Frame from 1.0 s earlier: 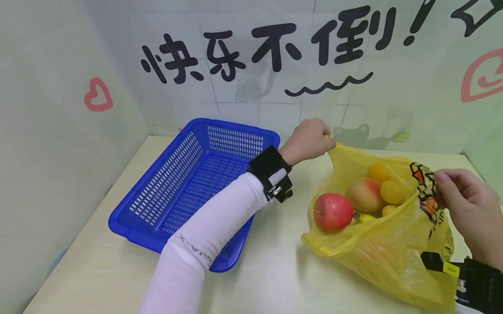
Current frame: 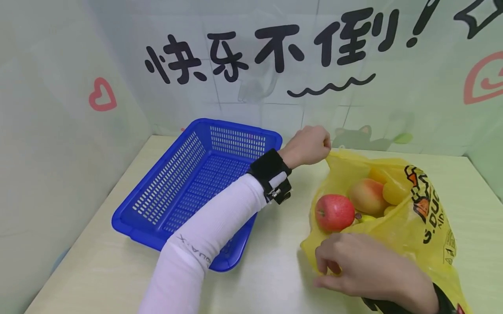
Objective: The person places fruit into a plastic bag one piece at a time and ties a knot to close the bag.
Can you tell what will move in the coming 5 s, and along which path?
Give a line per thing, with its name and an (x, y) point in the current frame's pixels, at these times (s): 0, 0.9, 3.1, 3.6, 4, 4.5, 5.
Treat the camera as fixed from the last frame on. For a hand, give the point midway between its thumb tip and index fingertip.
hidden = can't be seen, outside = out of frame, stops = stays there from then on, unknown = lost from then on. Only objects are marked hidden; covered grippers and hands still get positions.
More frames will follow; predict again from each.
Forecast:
yellow plastic bag of fruit: (387, 220) (380, 210) (345, 242) (348, 245) (342, 248) (333, 251) (334, 243)
left hand: (317, 152) (293, 170) (256, 148) (252, 147) (256, 148) (255, 148) (248, 148)
right hand: (310, 275) (337, 233) outside unknown

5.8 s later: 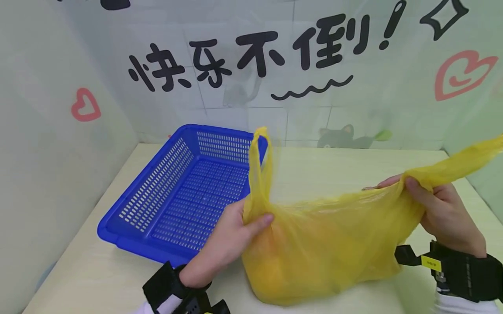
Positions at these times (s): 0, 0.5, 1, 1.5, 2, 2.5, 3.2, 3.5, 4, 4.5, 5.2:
yellow plastic bag of fruit: (326, 244) (337, 241) (337, 238) (339, 234) (324, 245) (320, 252) (326, 250) (330, 245) (327, 246) (325, 244) (324, 247)
left hand: (270, 205) (280, 180) (283, 178) (292, 176) (321, 179) (334, 188) (331, 195) (332, 188) (323, 183) (321, 178) (325, 188)
right hand: (384, 180) (378, 179) (389, 189) (390, 175) (348, 182) (317, 200) (327, 184) (341, 183) (325, 184) stops

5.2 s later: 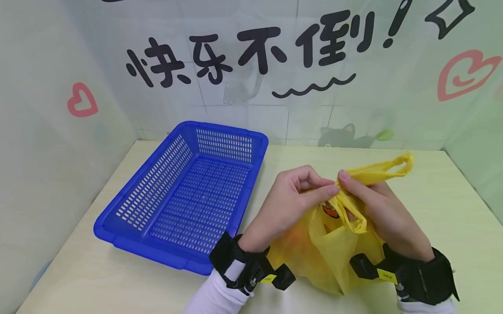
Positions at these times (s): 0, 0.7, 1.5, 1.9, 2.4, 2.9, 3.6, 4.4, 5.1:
yellow plastic bag of fruit: (326, 249) (330, 251) (335, 254) (335, 252) (326, 257) (326, 249) (328, 252) (325, 248) (329, 245)
left hand: (328, 188) (328, 197) (330, 205) (331, 202) (315, 186) (308, 187) (335, 189) (320, 175) (311, 177)
right hand: (331, 183) (332, 191) (335, 215) (336, 211) (334, 206) (339, 194) (340, 201) (335, 207) (356, 197)

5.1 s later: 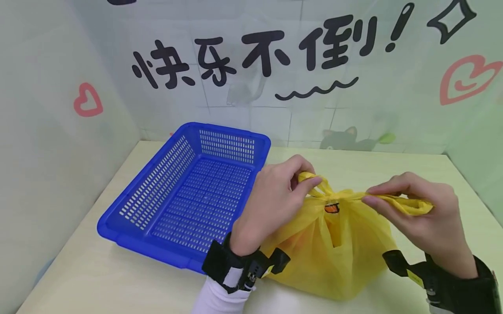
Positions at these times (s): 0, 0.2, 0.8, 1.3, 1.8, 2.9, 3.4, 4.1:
yellow plastic bag of fruit: (330, 246) (330, 247) (331, 245) (333, 244) (330, 246) (326, 244) (322, 242) (319, 243)
left hand: (313, 178) (313, 179) (301, 184) (293, 184) (280, 187) (258, 190) (246, 181) (241, 187)
right hand: (357, 199) (364, 207) (376, 207) (390, 216) (387, 222) (388, 228) (386, 234) (386, 241)

